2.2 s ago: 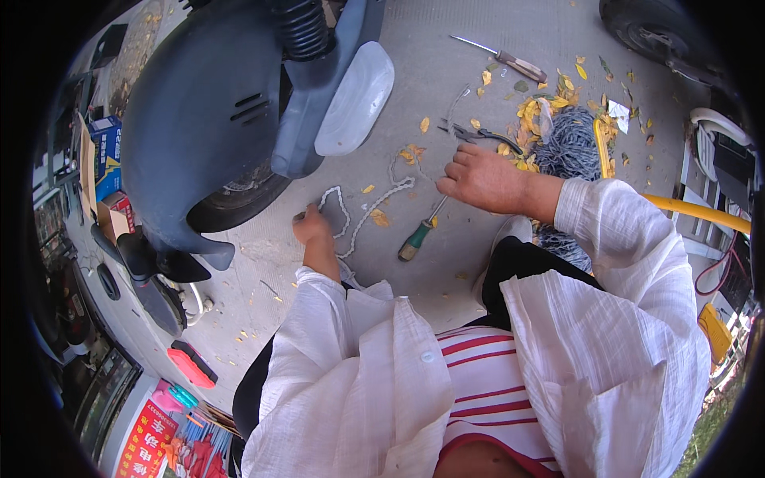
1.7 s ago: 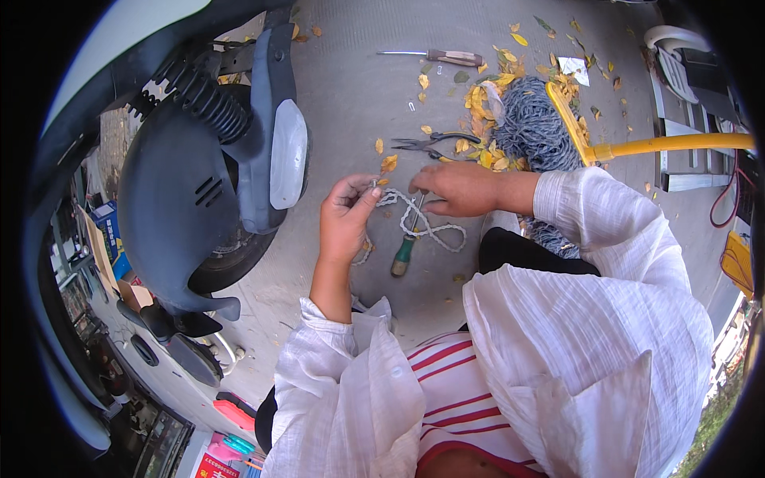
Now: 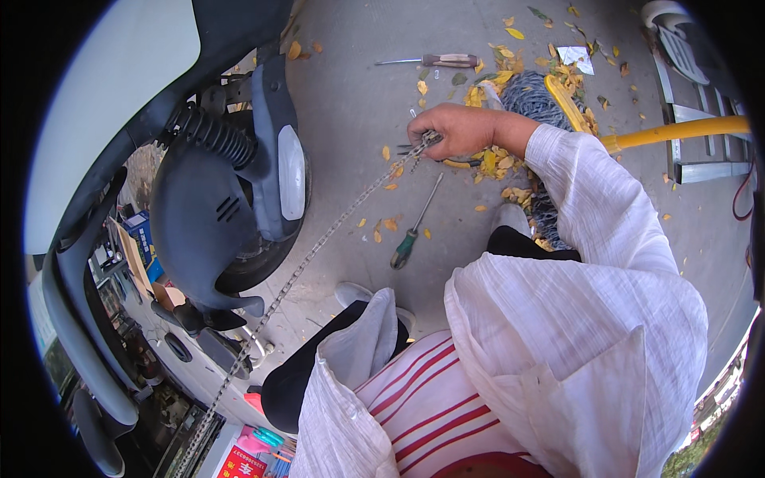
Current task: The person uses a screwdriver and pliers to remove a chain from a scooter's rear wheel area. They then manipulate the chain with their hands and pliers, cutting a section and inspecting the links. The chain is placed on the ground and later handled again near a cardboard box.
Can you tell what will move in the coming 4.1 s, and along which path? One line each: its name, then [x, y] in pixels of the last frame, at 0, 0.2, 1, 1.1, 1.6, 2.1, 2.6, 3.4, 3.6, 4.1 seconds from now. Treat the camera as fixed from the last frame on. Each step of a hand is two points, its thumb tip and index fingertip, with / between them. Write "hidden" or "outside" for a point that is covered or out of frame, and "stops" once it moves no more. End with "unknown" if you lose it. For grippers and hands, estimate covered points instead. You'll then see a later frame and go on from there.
metal roller chain: [308, 258] [294, 272] [379, 199] [373, 198] [364, 205] [362, 206] [373, 209] [375, 201] [374, 200] [379, 183]
right hand: [426, 158]/[422, 146] [422, 157]/[416, 150] [385, 191]/[383, 171] [376, 165]/[397, 168] [387, 211]/[386, 203] [376, 216]/[374, 208] [391, 221]/[382, 211] [388, 211]/[390, 197] [368, 190]/[379, 180] [428, 81]/[431, 91]

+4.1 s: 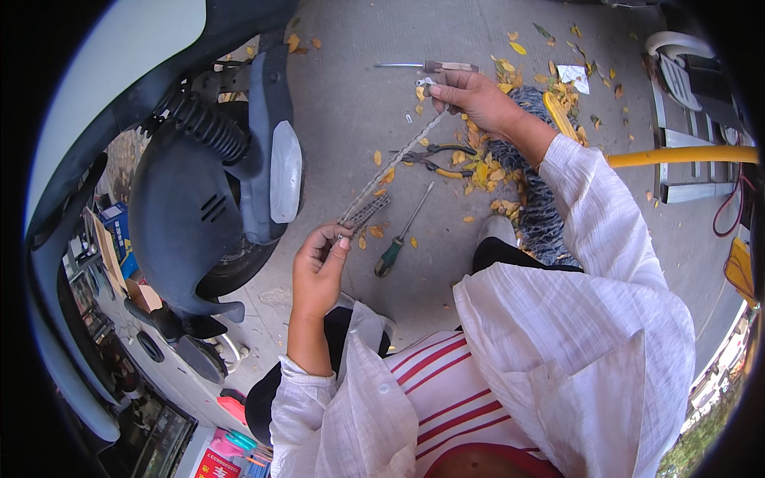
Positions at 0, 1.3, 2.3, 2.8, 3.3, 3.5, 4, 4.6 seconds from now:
small metal chain link plate: [436, 82] [436, 82] hidden hidden hidden hidden [426, 90] [383, 149]
left hand: [346, 238]/[350, 235] [351, 228]/[349, 214] [352, 231]/[350, 221] [348, 231]/[345, 220] [336, 226]/[335, 215] [335, 227]/[333, 215] [334, 224]/[333, 212] [334, 218]/[333, 207]
right hand: [430, 90]/[431, 100] [406, 184]/[408, 174] [438, 91]/[441, 85] [441, 81]/[440, 80] [448, 87]/[445, 86] [447, 88]/[445, 87] [429, 99]/[428, 92] [388, 148]/[380, 149]

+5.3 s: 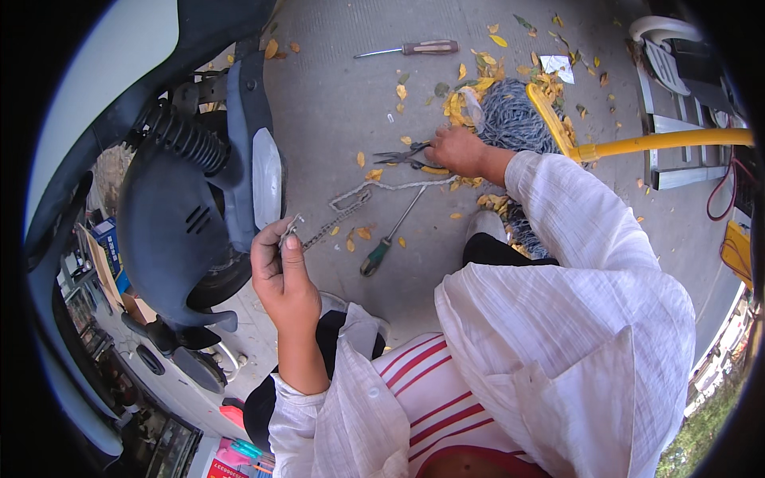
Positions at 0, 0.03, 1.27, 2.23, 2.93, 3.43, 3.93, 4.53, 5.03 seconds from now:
metal roller chain: [350, 200] [350, 200] [346, 310] [304, 297] [277, 275] [286, 270] [285, 258] [290, 253] [290, 259]
small metal chain link plate: hidden hidden hidden hidden hidden hidden hidden [269, 259] [257, 284]
left hand: [289, 237]/[286, 223] [277, 243]/[275, 228] [126, 420]/[129, 407] [150, 413]/[149, 393] [270, 293]/[267, 271] [282, 291]/[277, 273] [282, 275]/[280, 263] [287, 268]/[289, 259] [298, 273]/[293, 252]

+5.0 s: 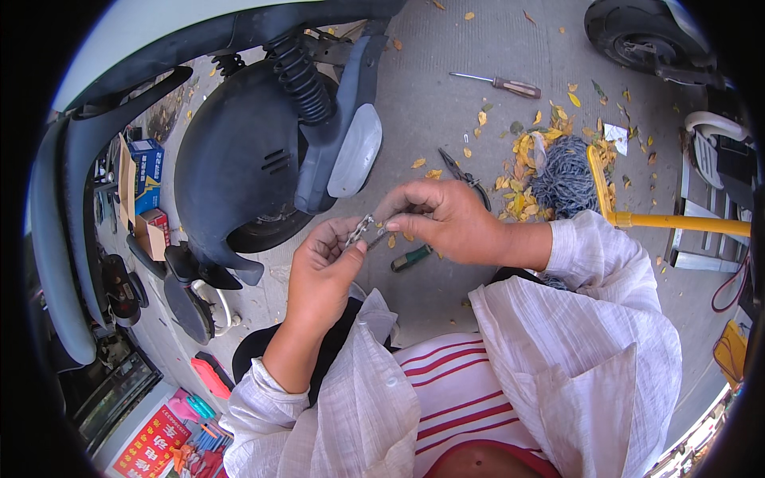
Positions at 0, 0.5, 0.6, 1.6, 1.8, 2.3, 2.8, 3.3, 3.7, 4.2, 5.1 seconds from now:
metal roller chain: [361, 228] [363, 234] [364, 235] [375, 232] [376, 233] [381, 229] [404, 214] [404, 212] [387, 215] [356, 226] [348, 236]
small metal retaining clip: [465, 137] [465, 137] [465, 137] [465, 137] [465, 137] [465, 137] [456, 137] [446, 136] [437, 135] [370, 222] [365, 227]
left hand: [366, 243]/[364, 223] [372, 241]/[368, 224] [372, 241]/[368, 226] [370, 247]/[367, 231] [367, 247]/[367, 231] [366, 244]/[368, 228] [360, 247]/[358, 238] [358, 245]/[355, 239] [344, 241]/[344, 231] [358, 234]/[356, 221] [359, 237]/[351, 228]
right hand: [393, 228]/[388, 221] [389, 237]/[391, 225] [388, 238]/[392, 225] [399, 238]/[397, 224] [401, 237]/[399, 224] [402, 237]/[402, 219] [440, 160]/[437, 151] [469, 138]/[466, 130] [442, 144]/[442, 138] [384, 225]/[380, 215] [378, 231]/[379, 219]

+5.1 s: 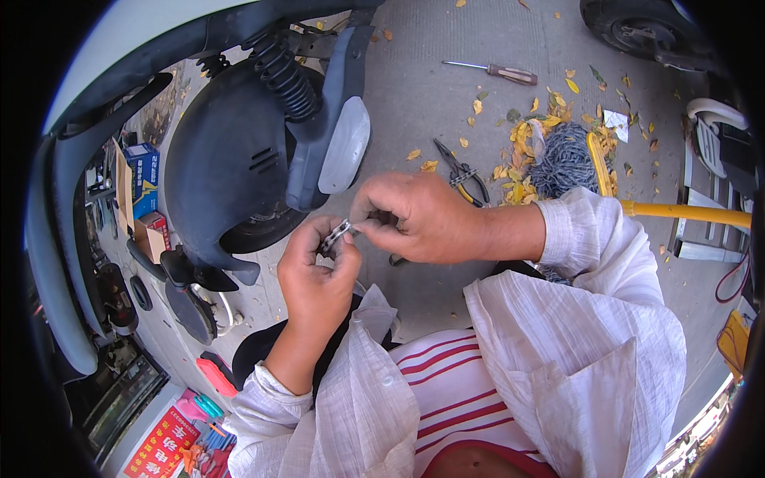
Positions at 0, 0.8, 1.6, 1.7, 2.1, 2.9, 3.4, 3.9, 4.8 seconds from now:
metal roller chain: [337, 235] [360, 206] [314, 243] [300, 224] [310, 213] [328, 201] stops
yellow and black needle-nose pliers: [460, 172] [460, 172] [460, 167] [461, 163] [390, 210] [361, 243] stops
left hand: [349, 236]/[341, 227] [312, 228]/[316, 219] [171, 309]/[178, 287] [211, 270]/[215, 248] [285, 227]/[287, 217] [301, 224]/[298, 212] [302, 223]/[298, 214] [306, 227]/[300, 213] [303, 221]/[301, 211]
right hand: [367, 229]/[367, 217] [409, 207]/[405, 192] [476, 186]/[475, 174] [478, 180]/[476, 171] [445, 236]/[424, 245] [424, 287]/[386, 296] [423, 278]/[392, 293] [424, 263]/[403, 279] [419, 281]/[390, 298]

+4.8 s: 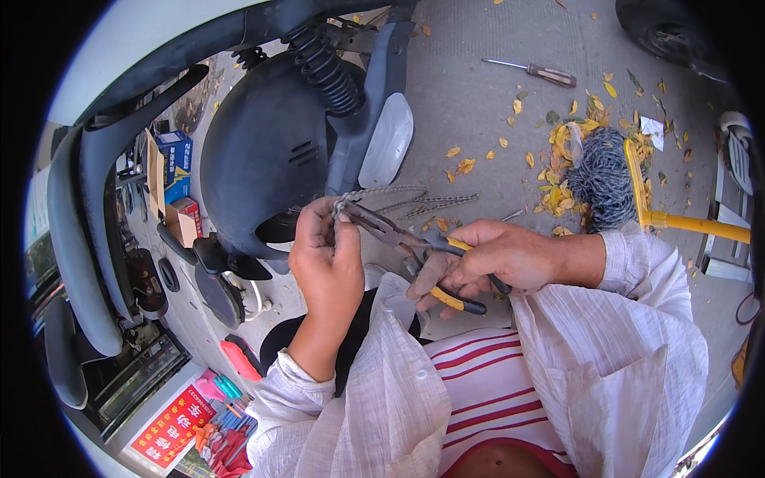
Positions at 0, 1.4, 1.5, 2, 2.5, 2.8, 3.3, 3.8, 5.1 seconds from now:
metal roller chain: [373, 196] [377, 195] [376, 196] [356, 212] [347, 210] [349, 204] [387, 194] [387, 195] [398, 194]
yellow and black needle-nose pliers: [417, 246] [422, 242] [422, 243] [431, 220] [426, 207] [428, 219] [427, 235] [423, 237] [436, 237]
right hand: [457, 282]/[427, 296] [464, 257]/[433, 268] [463, 256]/[440, 272] [478, 252]/[443, 256] [469, 240]/[444, 218] [470, 249]/[439, 252] [475, 256]/[438, 264] [475, 260]/[437, 269] [455, 245]/[453, 275]

